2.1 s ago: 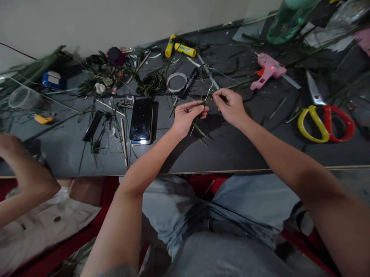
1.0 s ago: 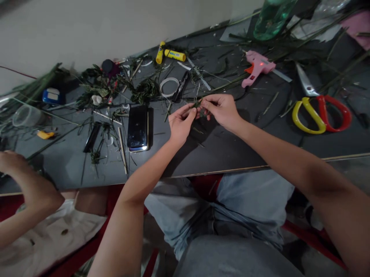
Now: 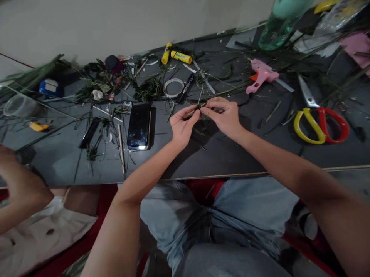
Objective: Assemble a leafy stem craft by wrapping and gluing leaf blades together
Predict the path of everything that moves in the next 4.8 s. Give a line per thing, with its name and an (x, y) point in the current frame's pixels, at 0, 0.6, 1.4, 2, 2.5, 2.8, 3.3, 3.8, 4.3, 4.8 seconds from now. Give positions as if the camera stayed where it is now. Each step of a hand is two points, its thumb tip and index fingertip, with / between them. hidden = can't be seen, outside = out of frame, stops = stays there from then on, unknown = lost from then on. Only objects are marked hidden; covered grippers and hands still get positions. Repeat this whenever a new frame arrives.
left hand: (202, 108)/(197, 106) (204, 113)/(201, 110) (205, 113)/(201, 110) (205, 110)/(202, 107) (202, 108)/(200, 104) (203, 110)/(201, 104) (201, 110)/(199, 106) (205, 112)/(202, 107) (206, 112)/(204, 109) (207, 111)/(205, 107)
right hand: (199, 108)/(201, 109) (206, 99)/(209, 84) (209, 99)/(210, 91) (200, 109)/(203, 111) (196, 106)/(204, 110) (200, 106)/(202, 108) (203, 110)/(197, 112) (203, 113)/(202, 108) unknown

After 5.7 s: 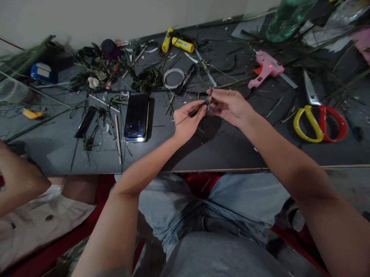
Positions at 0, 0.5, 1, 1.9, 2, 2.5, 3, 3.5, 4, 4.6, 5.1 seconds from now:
leaf-wrapped wire stem craft: (206, 104) (198, 99) (197, 99) (201, 101) (202, 101) (199, 100) (197, 101) (195, 108) (203, 105) (200, 106) (205, 117)
left hand: (208, 106)/(206, 102) (197, 100)/(198, 95) (196, 100)/(197, 91) (201, 101)/(202, 94) (203, 104)/(204, 96) (198, 95)/(197, 94) (198, 96)/(199, 94) (194, 94)/(199, 96) (203, 102)/(204, 99) (189, 95)/(197, 92) (189, 91)/(192, 99)
right hand: (207, 93)/(205, 93) (202, 100)/(199, 96) (198, 108)/(199, 87) (202, 97)/(203, 98) (203, 97)/(204, 98) (199, 102)/(201, 103) (199, 102)/(201, 104) (198, 104)/(202, 107) (204, 101)/(205, 104) (203, 101)/(203, 105) (204, 106)/(208, 109)

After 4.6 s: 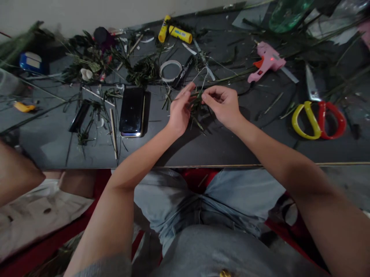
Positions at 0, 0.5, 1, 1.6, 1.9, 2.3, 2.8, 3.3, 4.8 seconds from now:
leaf-wrapped wire stem craft: (198, 101) (202, 112) (199, 111) (197, 110) (199, 113) (202, 117) (206, 121) (205, 123) (200, 112)
left hand: (186, 88)/(195, 86) (186, 84)/(190, 93) (203, 100)/(200, 103) (200, 94)/(198, 98) (204, 98)/(201, 101) (212, 102)/(209, 111) (217, 109)/(214, 116) (213, 108)/(213, 114) (193, 100)/(197, 102)
right hand: (200, 95)/(201, 99) (201, 100)/(206, 104) (196, 104)/(201, 104) (194, 103)/(201, 104) (200, 90)/(205, 78) (198, 97)/(202, 95) (206, 78)/(209, 87) (205, 83)/(209, 93) unknown

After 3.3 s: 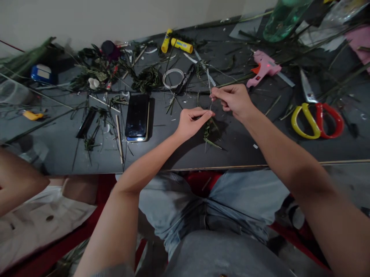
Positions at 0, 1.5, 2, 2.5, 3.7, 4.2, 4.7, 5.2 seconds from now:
leaf-wrapped wire stem craft: (208, 125) (202, 115) (203, 117) (203, 120) hidden hidden (203, 140) (203, 140)
long green leaf blade: hidden hidden hidden hidden (200, 103) (202, 100) (209, 96) (200, 103)
left hand: (215, 111)/(215, 117) (195, 104)/(199, 106) (196, 104)/(200, 104) (205, 104)/(205, 107) (203, 108)/(196, 114) (206, 101)/(199, 113) (205, 99)/(206, 105) (211, 110)/(198, 116)

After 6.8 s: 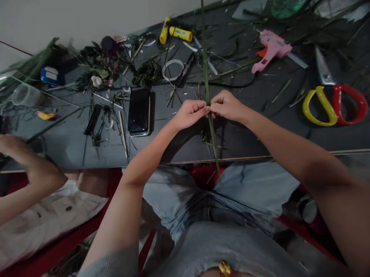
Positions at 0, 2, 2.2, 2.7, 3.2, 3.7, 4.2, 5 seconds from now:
leaf-wrapped wire stem craft: (205, 132) (205, 132) (205, 132) (207, 128) (203, 122) stops
long green leaf blade: (208, 96) (168, 101) (199, 100) (262, 56) (217, 69) (202, 95) (206, 117) (192, 113)
left hand: (215, 109)/(204, 117) (167, 86)/(156, 103) (209, 107)/(191, 116) (204, 134)/(211, 125) (207, 77)/(216, 95) (199, 80)/(202, 86) (206, 113)/(205, 114) (193, 107)/(193, 107)
right hand: (207, 110)/(213, 114) (272, 53)/(269, 57) (201, 91)/(206, 107) (256, 23)/(250, 35) (212, 60)/(213, 67) (220, 98)/(223, 102) (221, 117)/(220, 119) (313, 89)/(323, 97)

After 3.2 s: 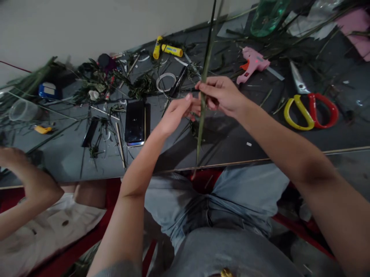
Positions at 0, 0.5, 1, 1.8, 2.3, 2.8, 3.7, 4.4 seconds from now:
long green leaf blade: (203, 85) (192, 107) (196, 127) (185, 122) (180, 110) (182, 114) (210, 128) (205, 136)
scissors with red and yellow handles: (305, 98) (305, 98) (305, 98) (305, 97) (331, 94) (242, 136) (248, 101) (229, 113)
left hand: (194, 93)/(205, 107) (188, 94)/(191, 99) (196, 123)/(196, 124) (185, 117)/(185, 118) (183, 106)/(186, 106) (184, 106)/(187, 105) (238, 163)/(229, 155) (243, 188)/(237, 175)
right hand: (199, 77)/(200, 84) (207, 110)/(211, 113) (210, 126)/(210, 128) (291, 97)/(301, 103) (309, 93)/(318, 109) (244, 157)/(230, 148) (225, 124)/(235, 122) (202, 139)/(226, 128)

